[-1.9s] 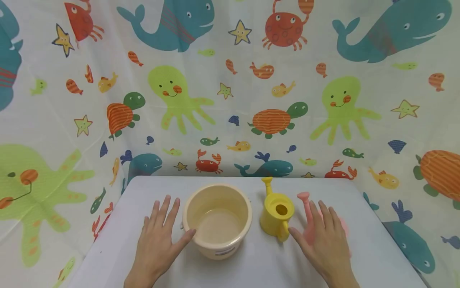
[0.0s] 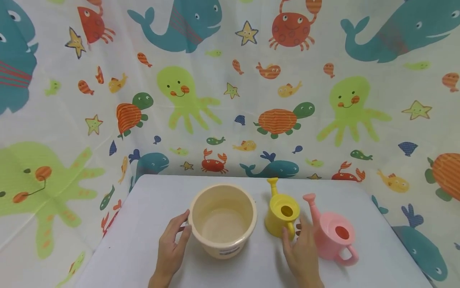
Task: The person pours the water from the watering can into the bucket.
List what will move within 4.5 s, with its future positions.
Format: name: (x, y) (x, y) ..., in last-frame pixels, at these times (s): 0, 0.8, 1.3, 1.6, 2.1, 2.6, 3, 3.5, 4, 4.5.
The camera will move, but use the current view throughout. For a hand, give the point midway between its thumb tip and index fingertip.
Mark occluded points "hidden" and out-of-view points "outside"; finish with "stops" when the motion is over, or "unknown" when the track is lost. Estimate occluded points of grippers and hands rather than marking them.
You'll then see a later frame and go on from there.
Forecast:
right hand: (288, 221) (286, 228) (286, 229) (285, 229) (287, 228) (292, 227) (295, 229) (303, 220) (304, 224) (307, 222)

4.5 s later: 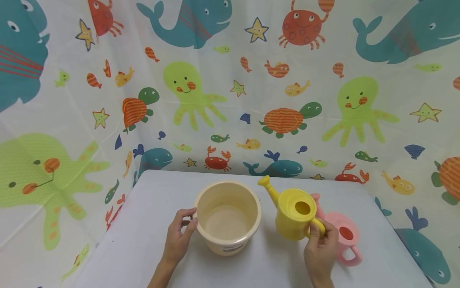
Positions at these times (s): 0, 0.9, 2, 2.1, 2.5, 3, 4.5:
yellow watering can: (295, 214) (289, 218) (288, 221) (288, 221) (288, 221) (287, 219) (285, 217)
right hand: (313, 222) (310, 222) (309, 224) (309, 223) (309, 222) (307, 218) (302, 213)

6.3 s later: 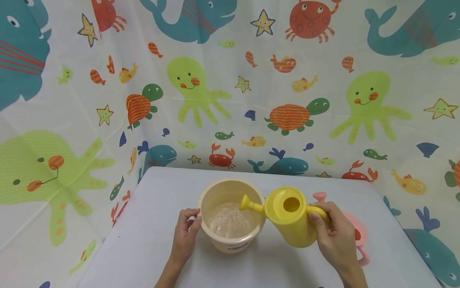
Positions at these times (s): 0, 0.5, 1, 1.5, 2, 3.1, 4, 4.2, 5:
right hand: (309, 211) (308, 211) (307, 210) (306, 210) (306, 209) (304, 207) (301, 206) stops

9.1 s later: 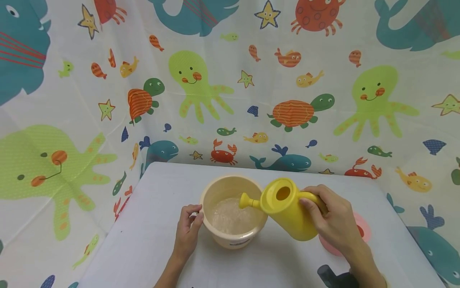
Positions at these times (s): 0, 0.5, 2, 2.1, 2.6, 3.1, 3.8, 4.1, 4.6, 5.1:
right hand: (300, 199) (299, 199) (296, 196) (296, 196) (295, 196) stops

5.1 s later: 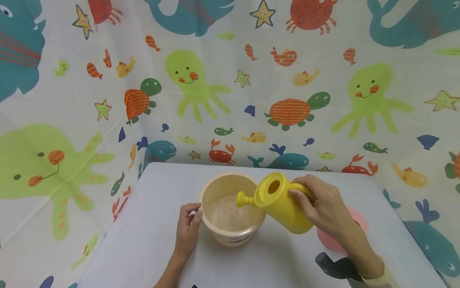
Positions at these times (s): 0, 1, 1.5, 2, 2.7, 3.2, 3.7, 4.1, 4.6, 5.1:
right hand: (289, 192) (287, 193) (286, 193) (284, 193) (282, 192) (281, 192) (280, 191) (279, 191) stops

